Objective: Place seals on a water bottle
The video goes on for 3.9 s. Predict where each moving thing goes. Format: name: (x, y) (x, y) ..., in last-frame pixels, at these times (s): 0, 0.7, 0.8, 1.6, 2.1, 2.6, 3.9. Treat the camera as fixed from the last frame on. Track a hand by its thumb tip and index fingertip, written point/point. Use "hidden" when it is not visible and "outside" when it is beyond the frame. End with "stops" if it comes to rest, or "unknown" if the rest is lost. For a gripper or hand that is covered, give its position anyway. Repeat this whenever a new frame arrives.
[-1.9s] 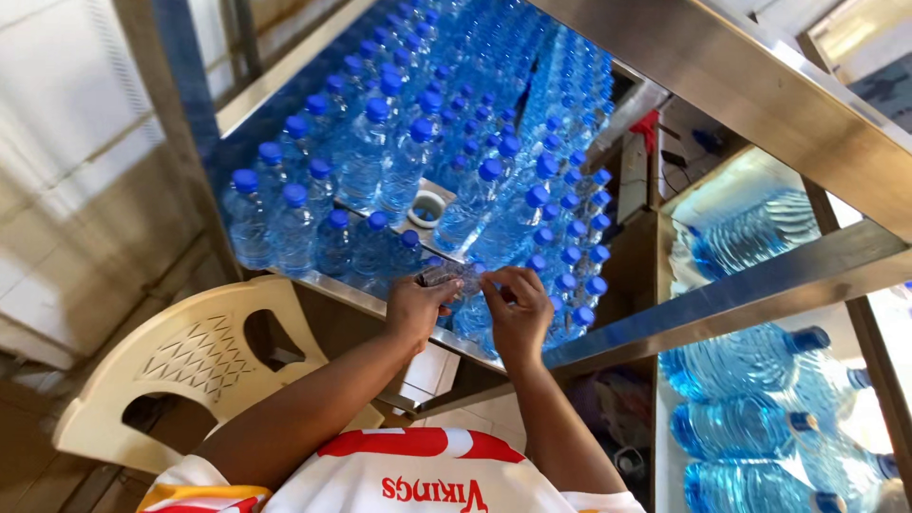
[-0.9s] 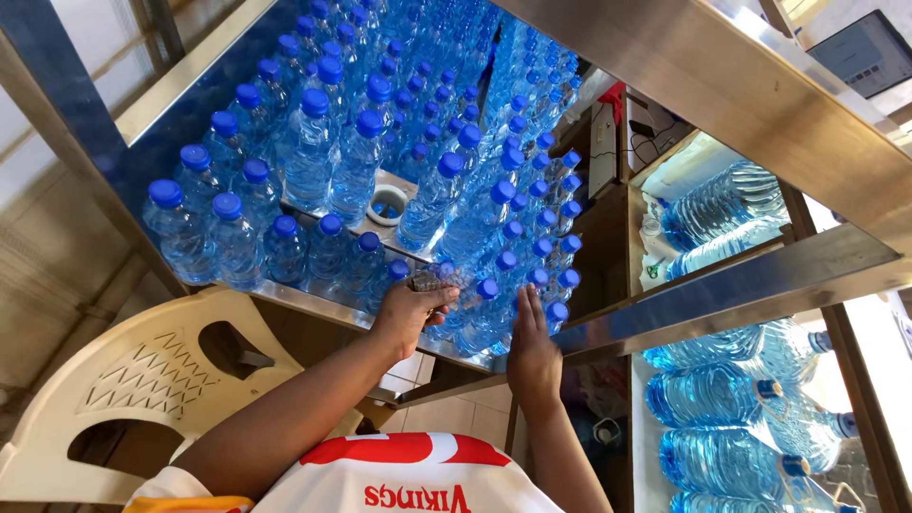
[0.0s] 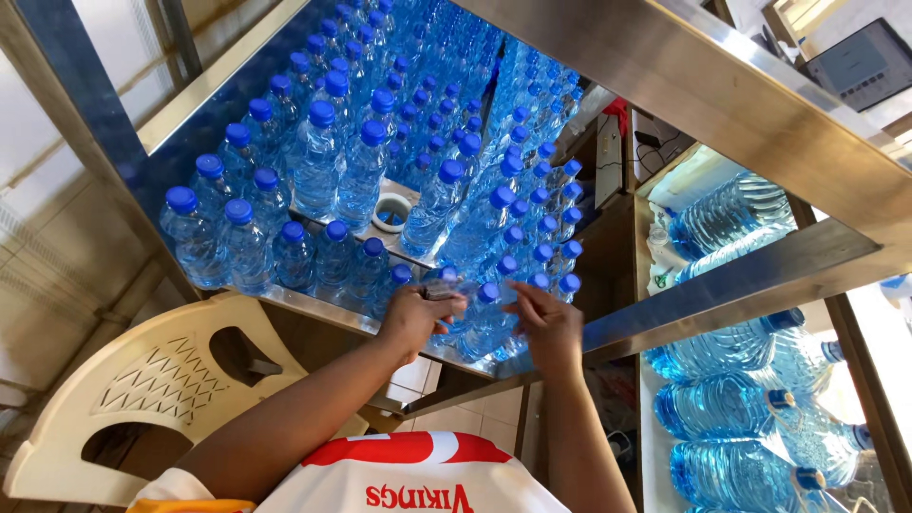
bunch of clear plastic seals: (440, 291) (421, 276) (420, 276) (412, 276) (424, 273) (422, 266) (419, 222)
clear plastic seal: hidden hidden hidden hidden (456, 284) (460, 271) (516, 171)
left hand: (461, 306)/(457, 299) (448, 287)/(441, 284) (447, 287)/(439, 284) (442, 285)/(435, 283) (461, 285)/(449, 280) (451, 275)/(444, 269) (449, 230)/(440, 235)
right hand: (520, 297)/(513, 283) (489, 313)/(484, 273) (494, 306)/(487, 271) (474, 297)/(487, 282) (456, 288)/(463, 270) (468, 261)/(469, 255) (522, 178)/(513, 173)

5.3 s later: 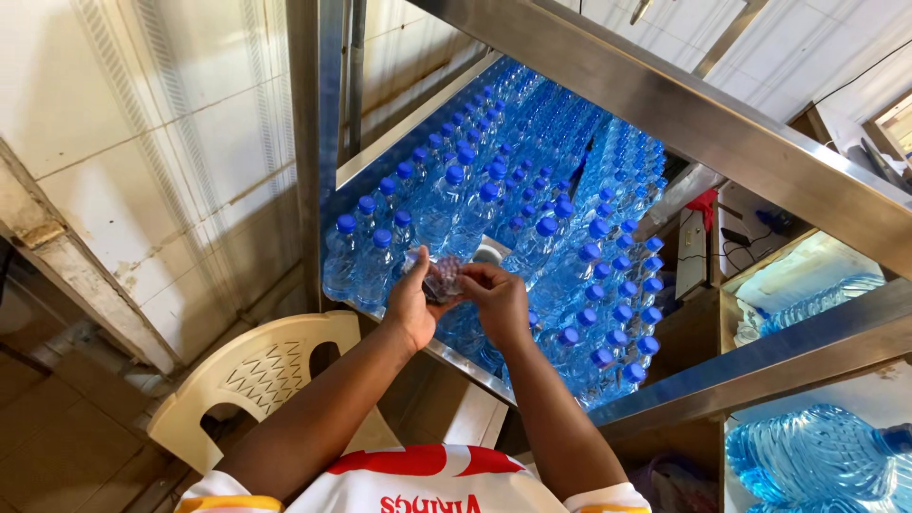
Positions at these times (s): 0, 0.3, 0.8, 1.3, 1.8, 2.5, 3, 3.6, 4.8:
bunch of clear plastic seals: (439, 278) (445, 266) (520, 212) (526, 210) (515, 211) (505, 213) (514, 215) (509, 215) (499, 217)
clear plastic seal: hidden (472, 276) (551, 214) (561, 210) (580, 213) hidden hidden hidden hidden
clear plastic seal: hidden hidden hidden hidden hidden hidden (543, 225) (539, 222) (560, 206)
left hand: (421, 247)/(432, 274) (465, 269)/(454, 274) (545, 215)/(533, 217) (544, 215)/(534, 217) (528, 215)/(523, 217) (521, 216)/(513, 218) (542, 225)/(531, 225) (533, 222)/(525, 220) (517, 220)/(510, 221)
right hand: (460, 280)/(458, 270) (478, 271)/(474, 264) (558, 212)/(561, 196) (570, 210)/(572, 206) (582, 217)/(582, 207) (570, 225)/(563, 200) (550, 223)/(548, 217) (548, 218)/(548, 211) (564, 211)/(555, 208)

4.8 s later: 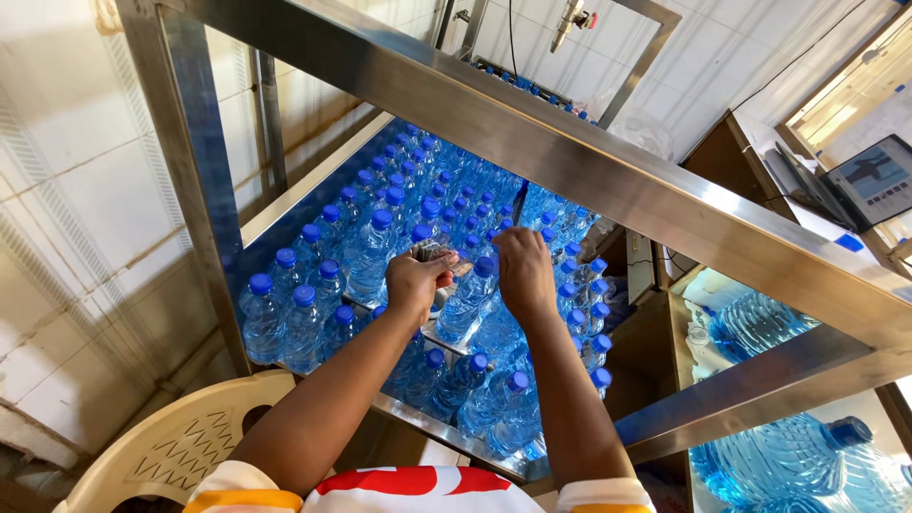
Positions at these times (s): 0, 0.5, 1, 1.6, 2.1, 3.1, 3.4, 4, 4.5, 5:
bunch of clear plastic seals: (436, 255) (449, 261) (453, 261) (459, 264) (461, 269) (426, 276) (418, 301) (410, 328) (379, 350) (357, 344)
clear plastic seal: hidden hidden (474, 267) (483, 282) (530, 270) hidden hidden hidden hidden hidden
clear plastic seal: hidden hidden hidden hidden hidden hidden hidden (435, 333) (481, 352) (490, 351)
left hand: (456, 257)/(448, 259) (476, 270)/(467, 268) (477, 272)/(468, 266) (478, 271)/(474, 270) (478, 275)/(478, 273) (448, 282)/(445, 281) (443, 308)/(437, 306) (433, 330)/(428, 328) (409, 359)/(398, 366) (370, 347)/(374, 354)
right hand: (502, 245)/(493, 242) (477, 276)/(479, 253) (478, 276)/(481, 254) (496, 282)/(492, 272) (536, 267)/(528, 258) (519, 261)/(539, 244) (440, 337)/(450, 308) (444, 349)/(440, 327) (481, 357)/(484, 348) (493, 354)/(495, 355)

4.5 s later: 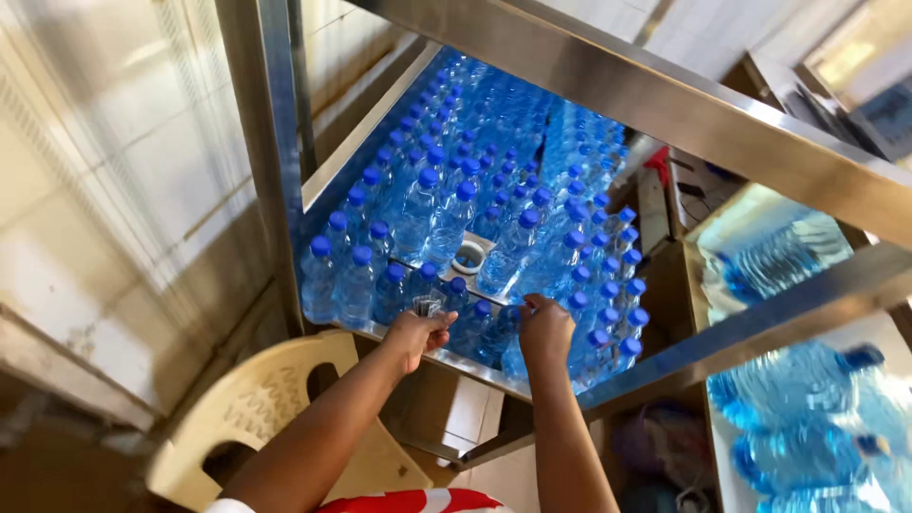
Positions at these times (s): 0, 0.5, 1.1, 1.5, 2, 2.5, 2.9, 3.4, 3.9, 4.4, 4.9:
bunch of clear plastic seals: (426, 306) (406, 302) (436, 303) (452, 292) (444, 288) (445, 289) (446, 289) (445, 291) (431, 291) (441, 283) (433, 279)
clear plastic seal: hidden hidden hidden hidden hidden (469, 302) (472, 300) (472, 304) (494, 298) hidden hidden
left hand: (455, 314)/(445, 320) (420, 304)/(422, 310) (442, 293)/(459, 296) (459, 286)/(474, 286) (473, 290)/(468, 288) (468, 288)/(459, 295) (473, 295)/(463, 292) (469, 299)/(459, 294) (454, 290)/(448, 289) (469, 287)/(463, 286) (453, 288)/(450, 282)
right hand: (522, 308)/(524, 300) (531, 305)/(532, 306) (518, 332)/(534, 294) (507, 325)/(526, 297) (469, 297)/(469, 292) (469, 299)/(475, 300) (475, 298)/(477, 297) (483, 302)/(476, 296) (488, 303)/(490, 293) (455, 305)/(469, 287) (468, 288)/(473, 282)

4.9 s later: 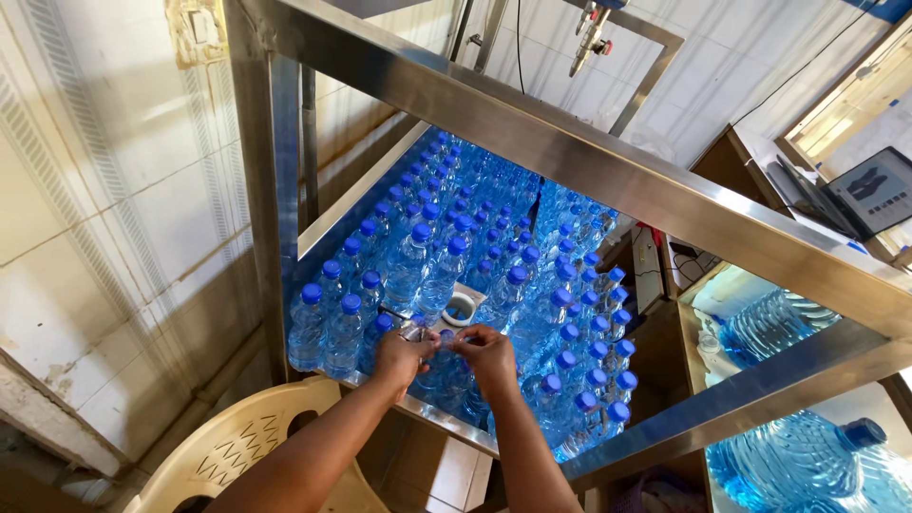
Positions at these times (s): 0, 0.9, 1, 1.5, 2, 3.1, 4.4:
bunch of clear plastic seals: (416, 333) (389, 329) (389, 330) (384, 326) (385, 329) (362, 324) (359, 333)
left hand: (436, 344)/(434, 337) (415, 330)/(407, 342) (418, 330)/(408, 339) (405, 324)/(404, 326) (410, 339)/(403, 332) (388, 319)/(378, 331) (371, 327)/(369, 331)
right hand: (450, 344)/(455, 339) (452, 342)/(451, 335) (449, 337)/(445, 331) (453, 359)/(439, 323) (418, 335)/(415, 329) (425, 312)/(420, 306) (378, 325)/(379, 325)

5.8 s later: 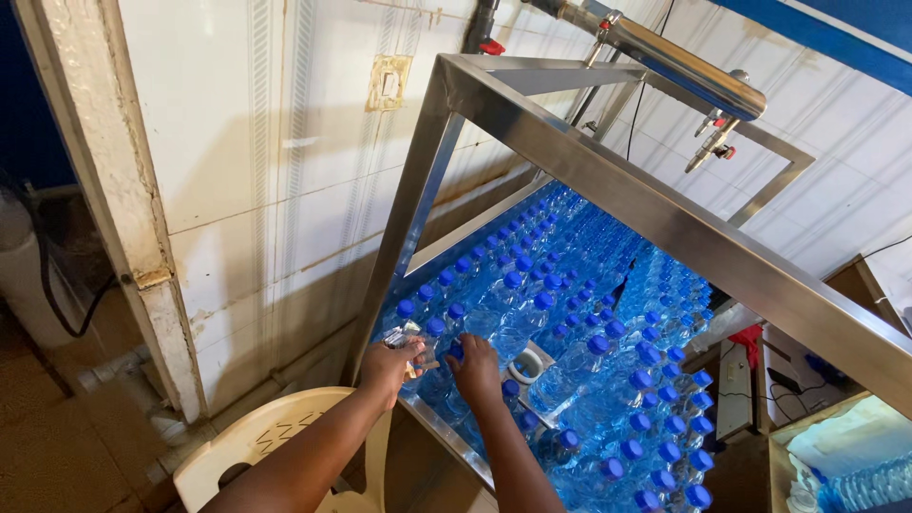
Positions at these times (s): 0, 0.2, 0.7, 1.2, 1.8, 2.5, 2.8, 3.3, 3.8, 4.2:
bunch of clear plastic seals: (409, 348) (404, 339) (409, 338) (389, 328) (392, 328) (388, 320) (369, 322) (365, 318) (391, 319) (402, 320)
clear plastic seal: hidden hidden hidden hidden (413, 339) (411, 332) (408, 313) hidden hidden hidden
clear plastic seal: hidden hidden hidden hidden hidden hidden hidden hidden (418, 318) (432, 334)
left hand: (425, 344)/(422, 340) (423, 338)/(421, 337) (433, 344)/(428, 337) (414, 330)/(408, 336) (425, 326)/(414, 335) (411, 326)/(406, 325) (399, 320)/(391, 328) (401, 312)/(390, 320) (423, 324)/(415, 323) (427, 329)/(421, 327)
right hand: (446, 358)/(458, 338) (456, 342)/(459, 330) (441, 339)/(445, 337) (445, 334)/(444, 325) (412, 346)/(420, 333) (422, 336)/(414, 325) (414, 314)/(411, 309) (427, 337)/(405, 301) (428, 323)/(429, 316) (445, 330)/(434, 321)

